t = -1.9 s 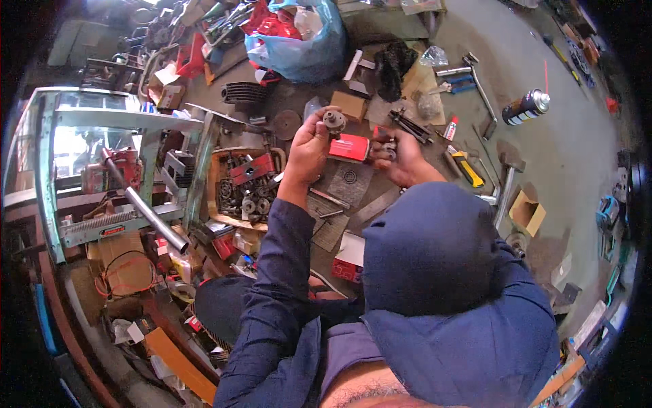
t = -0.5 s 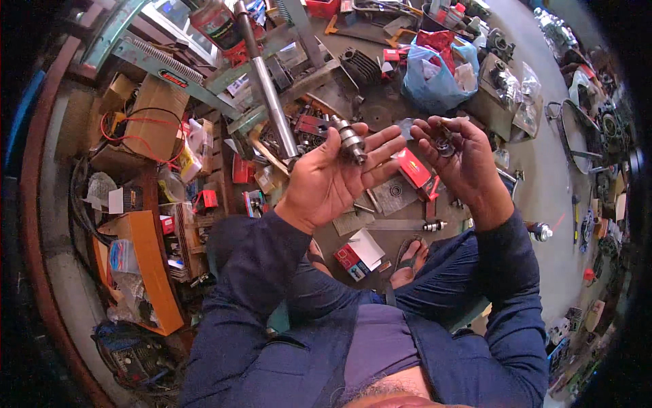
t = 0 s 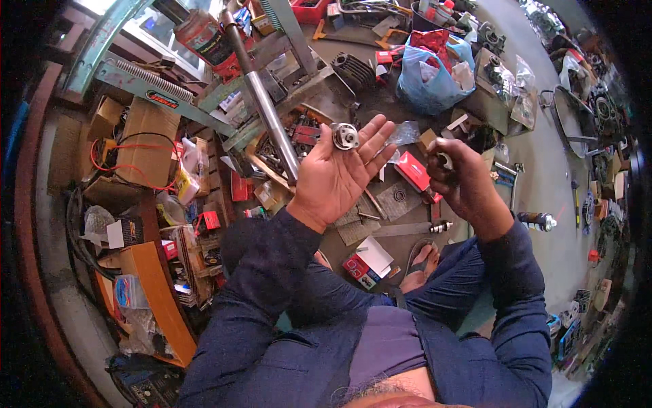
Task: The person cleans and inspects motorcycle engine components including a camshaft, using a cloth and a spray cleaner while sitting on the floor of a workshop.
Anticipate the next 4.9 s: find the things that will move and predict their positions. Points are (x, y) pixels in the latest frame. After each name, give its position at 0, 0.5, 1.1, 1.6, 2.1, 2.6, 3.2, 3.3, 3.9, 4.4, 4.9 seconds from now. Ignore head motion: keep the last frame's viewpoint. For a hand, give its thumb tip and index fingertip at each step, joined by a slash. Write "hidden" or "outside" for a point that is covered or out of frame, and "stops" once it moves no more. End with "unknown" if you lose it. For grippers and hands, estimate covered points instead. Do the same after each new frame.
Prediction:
steel camshaft with bearing: (345, 137) (368, 147) (487, 168) (515, 149) (466, 151) (431, 155) (430, 148) (426, 149) hidden hidden (421, 121)
small clear plastic bag: (403, 134) (403, 134) (403, 134) (396, 133) hidden hidden hidden hidden (400, 142) (415, 128) (421, 120)
left hand: (325, 121)/(374, 115) (384, 158)/(373, 135) (365, 144)/(362, 134) (396, 122)/(392, 120) (427, 127)/(422, 121) (413, 130)/(414, 128) (426, 132)/(422, 127) (423, 132)/(420, 127) (401, 110)/(405, 115) (414, 118)/(426, 117) (405, 105)/(408, 106)
right hand: (444, 141)/(432, 145) (394, 152)/(389, 173) (485, 138)/(471, 147) (520, 123)/(504, 120) (460, 121)/(448, 131) (425, 128)/(424, 138) (425, 124)/(422, 132) (422, 125)/(418, 135) (421, 144)/(420, 143) (427, 136)/(435, 135) (443, 112)/(446, 109)

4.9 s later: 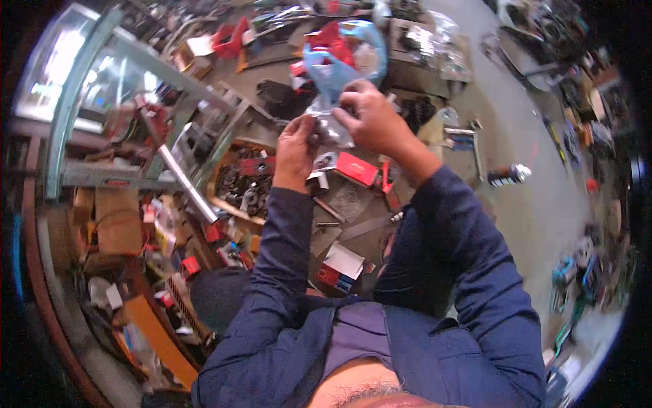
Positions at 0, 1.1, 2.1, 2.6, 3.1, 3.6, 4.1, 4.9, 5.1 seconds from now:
small clear plastic bag: (328, 124) (298, 172) (178, 313) hidden hidden hidden hidden hidden hidden
left hand: (307, 117)/(313, 116) (304, 178)/(304, 168) (182, 304)/(177, 310) (193, 306)/(191, 305) (200, 302)/(196, 304) (196, 301)/(189, 301) (173, 287)/(173, 277) (271, 263)/(269, 243) (296, 268)/(299, 247)
right hand: (335, 111)/(342, 106) (310, 156)/(303, 135) (370, 179)/(355, 158) (368, 175)/(359, 153) (376, 164)/(370, 139) (432, 164)/(430, 157) (410, 250)/(414, 244) (410, 217)/(406, 203) (402, 227)/(403, 216)

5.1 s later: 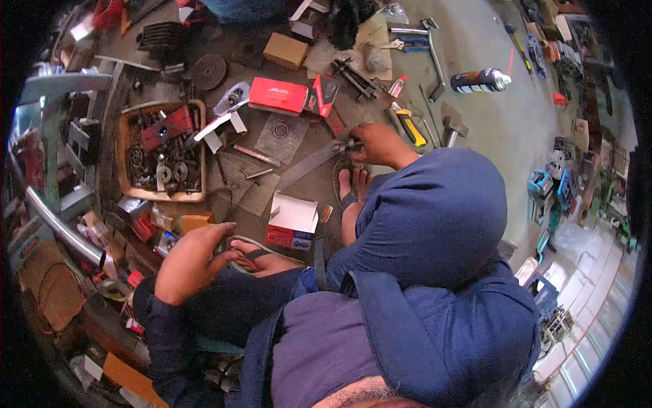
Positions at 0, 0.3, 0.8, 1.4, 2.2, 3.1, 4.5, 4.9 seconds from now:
short shiny camshaft: (349, 146) (287, 200) (261, 196) (267, 204) (276, 151) hidden hidden (266, 149)
crumpled oily plastic bag: (373, 58) (373, 58) (368, 56) (391, 58) (360, 42) (319, 103) (316, 109) (316, 118)
left hand: (234, 255)/(229, 224) (282, 234)/(271, 201) (264, 210)/(259, 208) (271, 218)/(262, 210) (275, 163)/(267, 151) (290, 82)/(319, 73) (297, 95)/(322, 90) (306, 95)/(325, 97)
right hand: (356, 154)/(354, 140) (299, 198)/(307, 186) (355, 63)/(371, 52) (405, 56)/(399, 52) (390, 40)/(369, 35) (338, 70)/(338, 77) (326, 114)/(320, 96) (327, 119)/(326, 101)

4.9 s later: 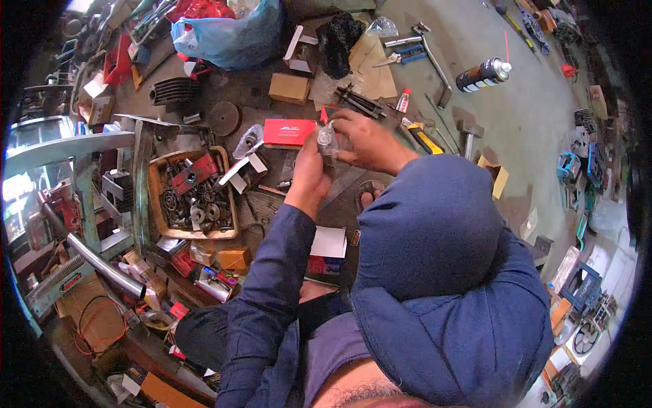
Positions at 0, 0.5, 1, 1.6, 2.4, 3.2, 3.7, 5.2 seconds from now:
steel camshaft with bearing: (326, 140) (332, 148) (345, 139) (355, 118) (115, 154) (113, 209) (115, 200) (109, 197)
crumpled oily plastic bag: (328, 149) (332, 160) (335, 164) (354, 158) (307, 204) hidden hidden hidden
left hand: (315, 129)/(334, 128) (319, 138)/(333, 139) (328, 150)/(339, 145) (341, 145)/(340, 140) (140, 198)/(143, 187) (115, 206)/(114, 205) (115, 200)/(112, 199) (115, 187)/(109, 188)
right hand: (338, 149)/(334, 132) (334, 159)/(332, 137) (352, 142)/(349, 123) (366, 110)/(360, 95) (114, 161)/(117, 152) (132, 178)/(127, 165) (128, 182)/(123, 171) (129, 183)/(123, 172)

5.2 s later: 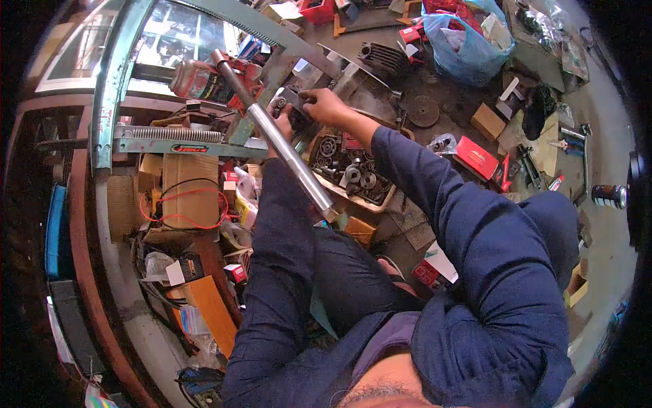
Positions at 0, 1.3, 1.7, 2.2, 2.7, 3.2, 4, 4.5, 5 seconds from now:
steel camshaft with bearing: (278, 105) (273, 120) (284, 116) (287, 98) hidden hidden hidden hidden (289, 124)
steel press support block: (294, 106) (278, 115) (284, 112) stops
left hand: (293, 101)/(282, 97) (283, 115)/(280, 111) (289, 109)/(283, 115) (287, 113)/(285, 117) (288, 111)/(284, 116) (285, 120)/(279, 120) (283, 125)/(275, 127) (312, 174)/(312, 167) (304, 131)/(305, 128)
right hand: (307, 107)/(303, 93) (308, 105)/(306, 93) (317, 93)/(317, 99) (327, 77)/(334, 71) (385, 156)/(384, 155) (393, 181)/(392, 176) (423, 197)/(425, 193) (379, 208)/(383, 195) (288, 109)/(289, 98)

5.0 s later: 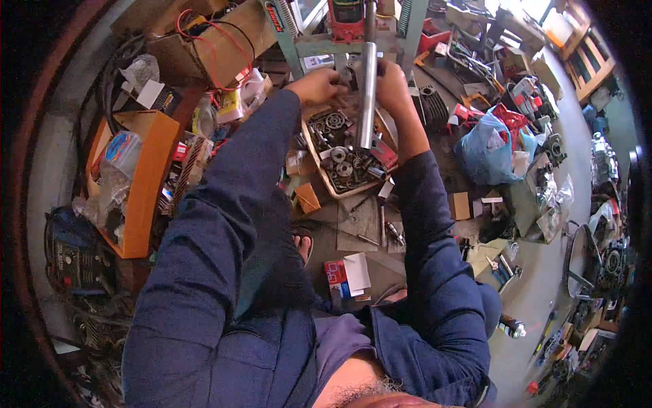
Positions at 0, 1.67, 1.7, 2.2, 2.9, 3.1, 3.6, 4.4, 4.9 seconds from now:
steel camshaft with bearing: (344, 80) (349, 66) (360, 67) (361, 64) (351, 66) (359, 65) hidden hidden hidden
long steel jack handle: (368, 82) (368, 82) (368, 82) (368, 82) outside (377, 51) (374, 56) (375, 67) (376, 67)
left hand: (350, 94)/(350, 93) (347, 64)/(345, 65) (355, 66)/(352, 66) (361, 65)/(364, 63) (347, 64)/(351, 60) (353, 64)/(357, 60) (352, 63)/(356, 60) (353, 63)/(358, 58) (358, 61)/(360, 60)
right hand: (362, 71)/(367, 66) (343, 37)/(348, 44) (349, 36)/(356, 42) (378, 48)/(386, 51) (390, 10)/outside (379, 107)/(372, 70) (377, 120)/(368, 89) (368, 134)/(364, 118) (376, 141)/(364, 117)

